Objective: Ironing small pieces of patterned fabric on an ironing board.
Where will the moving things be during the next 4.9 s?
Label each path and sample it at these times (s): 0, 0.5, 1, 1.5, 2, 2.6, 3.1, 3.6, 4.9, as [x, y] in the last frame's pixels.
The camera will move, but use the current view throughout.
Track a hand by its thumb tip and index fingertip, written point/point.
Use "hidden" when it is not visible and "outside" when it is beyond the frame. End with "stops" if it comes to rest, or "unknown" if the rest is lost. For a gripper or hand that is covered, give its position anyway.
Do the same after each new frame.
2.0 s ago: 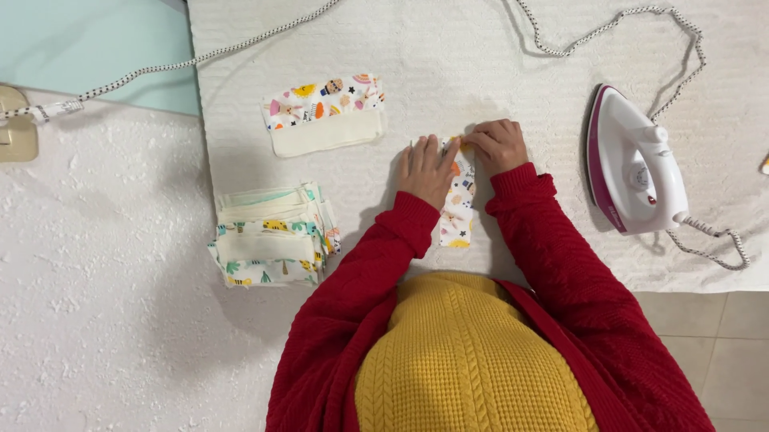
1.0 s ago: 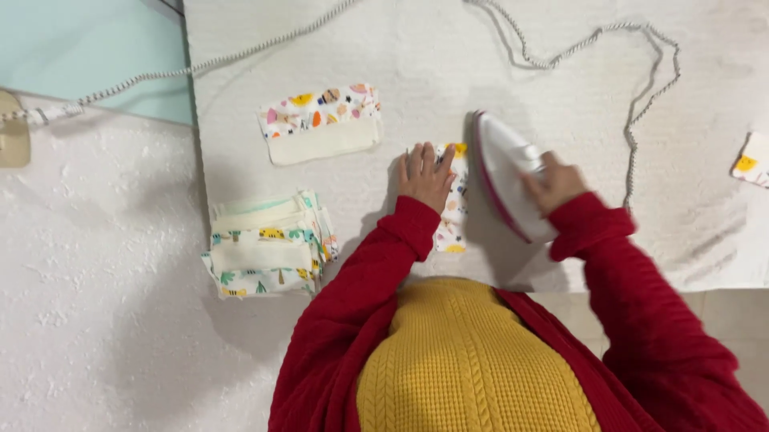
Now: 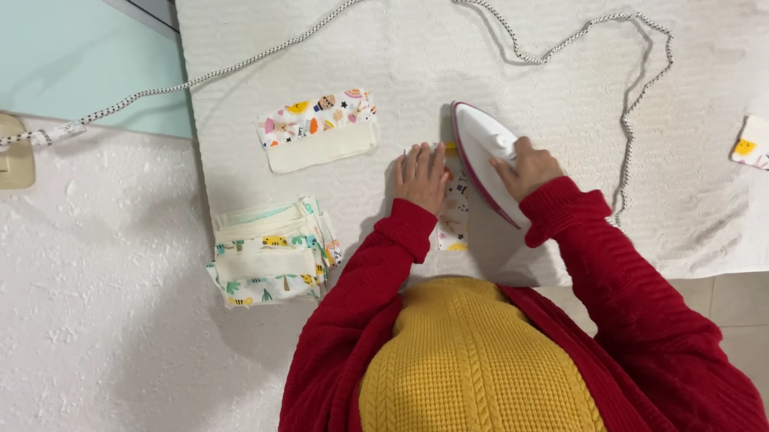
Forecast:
white and magenta steam iron: [493, 162] [461, 163] [430, 157] [432, 151] [432, 152] [438, 147] [440, 149] [438, 141] [464, 144]
left hand: [446, 176]/[440, 145] [408, 181]/[407, 154] [387, 185]/[381, 163] [396, 181]/[394, 163] [402, 177]/[399, 166] [405, 178]/[405, 170] [404, 177]/[402, 171] [409, 176]/[411, 166] [424, 175]/[420, 145]
right hand: [495, 161]/[518, 158] [460, 161]/[483, 160] [428, 158]/[451, 155] [428, 152]/[454, 147] [429, 158]/[455, 137] [427, 155]/[447, 158] [426, 156]/[447, 160] [434, 149]/[458, 128] [462, 137]/[484, 141]

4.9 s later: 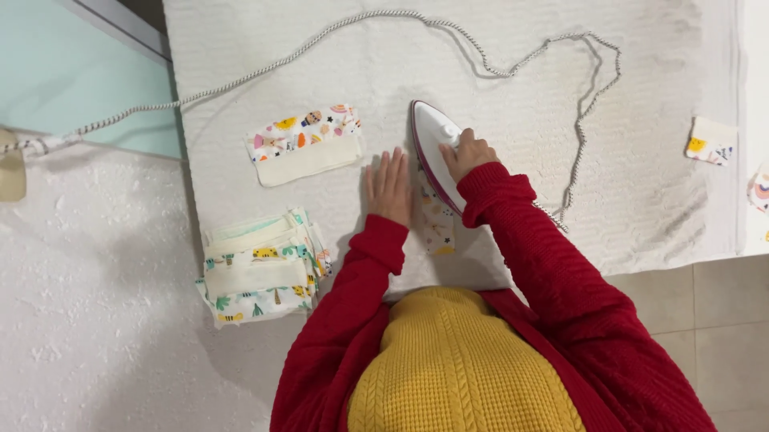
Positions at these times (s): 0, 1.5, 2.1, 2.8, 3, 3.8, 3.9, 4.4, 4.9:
white and magenta steam iron: [445, 154] [453, 150] [430, 160] [434, 168] [423, 159] [429, 154] [433, 153] [463, 166] [538, 169]
left hand: [409, 185]/[403, 157] [419, 175]/[412, 141] [368, 206]/[356, 175] [390, 192]/[380, 162] [384, 191]/[378, 160] [386, 200]/[388, 162] [383, 198]/[387, 159] [413, 159]/[411, 148] [417, 162]/[411, 157]
right hand: [442, 146]/[463, 150] [453, 144]/[474, 141] [427, 157]/[448, 155] [429, 154]/[451, 156] [420, 149]/[442, 153] [428, 141]/[450, 147] [431, 145]/[453, 151] [462, 155]/[483, 162] [535, 161]/[564, 157]

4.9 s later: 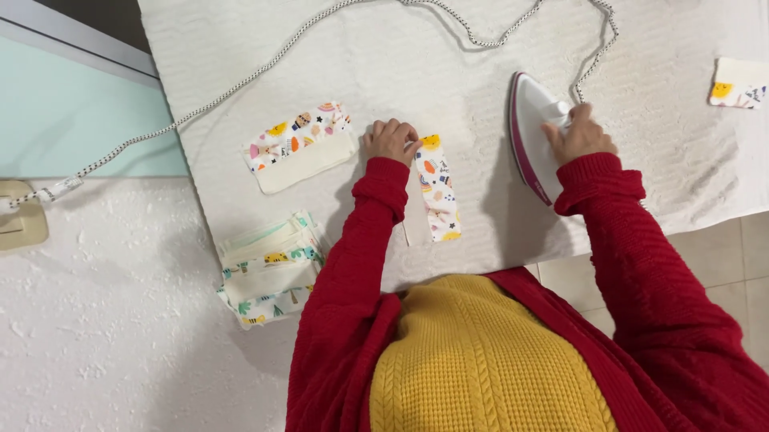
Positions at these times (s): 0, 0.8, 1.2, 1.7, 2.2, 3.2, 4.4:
white and magenta steam iron: [547, 136] [553, 132] [553, 132] [553, 132] [553, 132] [553, 132] [490, 147]
left hand: [418, 146]/[411, 142] [361, 208]/[342, 191] [412, 252]/[405, 231] [401, 159]/[398, 147] [393, 170]/[398, 161] [425, 180]/[421, 152] [420, 183]/[415, 155]
right hand: [542, 128]/[573, 118] [454, 182]/[449, 170] [413, 170]/[410, 147] [437, 151]/[433, 143] [440, 152]/[438, 150] [456, 146]/[448, 140] [483, 161]/[516, 147]

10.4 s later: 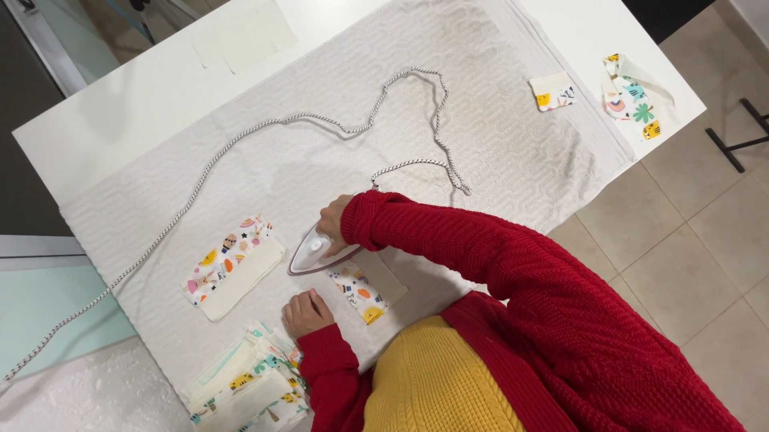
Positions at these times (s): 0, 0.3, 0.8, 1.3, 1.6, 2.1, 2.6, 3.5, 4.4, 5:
white and magenta steam iron: [324, 244] [324, 244] [324, 244] [358, 226] [374, 237] [391, 240] [398, 234] [398, 234] [398, 234] [411, 226]
cream and patterned fabric piece with yellow ends: [367, 286] [367, 286] [367, 286] [367, 286] [348, 286] [343, 292] [280, 378] [245, 426] outside outside
cream and patterned fabric piece with sun and bear: [234, 266] [234, 266] [234, 266] [234, 266] [234, 266] [234, 266] [234, 266] [216, 271] [350, 310] [336, 287]
left hand: [312, 290]/[313, 297] [312, 291]/[313, 297] [313, 297]/[315, 300] [306, 297]/[304, 296] [314, 261]/[308, 253] [314, 260]/[309, 262] [212, 424]/[187, 422] outside [330, 330]/[322, 323] [311, 312]/[313, 312]
right hand: [329, 260]/[340, 235] [328, 261]/[342, 235] [329, 260]/[339, 233] [354, 234]/[376, 212] [369, 235]/[397, 218] [384, 233]/[398, 214] [311, 361]/[289, 342] [233, 291]/[226, 289] [360, 281]/[348, 273] [413, 218]/[431, 197]

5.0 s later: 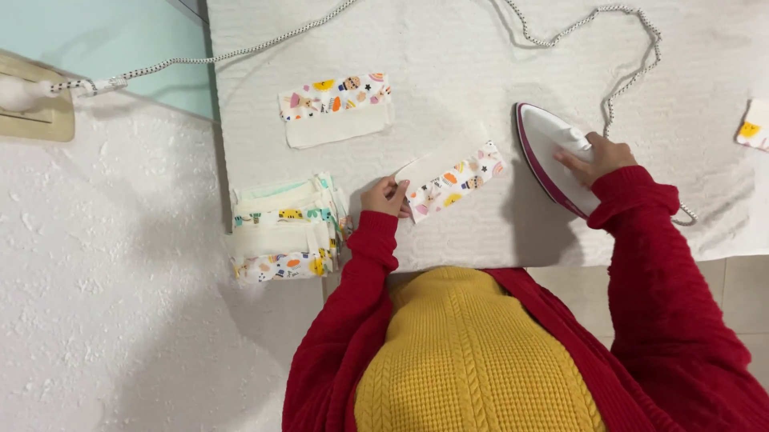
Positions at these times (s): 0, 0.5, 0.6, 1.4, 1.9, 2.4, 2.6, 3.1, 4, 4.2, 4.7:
white and magenta steam iron: [565, 158] [448, 187] [449, 185] [435, 191] [507, 151] [564, 148] [577, 142] stops
cream and patterned fabric piece with sun and bear: [449, 173] [467, 158] [468, 159] [465, 162] [465, 162] [473, 171] [476, 172] [498, 198] [459, 181] stops
left hand: [407, 182]/[406, 184] [408, 187]/[408, 193] [407, 188]/[407, 193] [380, 182]/[392, 198] [420, 163]/[415, 160] [460, 149]/[455, 143] [459, 152]/[453, 146] [454, 201]/[450, 151] [430, 146]/[430, 137] [430, 144]/[432, 140] [421, 151]/[431, 140]
right hand: [561, 154]/[590, 144] [450, 195]/[466, 184] [445, 194]/[464, 183] [431, 198]/[451, 192] [507, 141]/[531, 146] [575, 136]/[604, 132] [537, 144]/[567, 114] [482, 197]/[478, 188] [463, 141]/[462, 134] [469, 146]/[468, 142] [471, 146]/[470, 142]

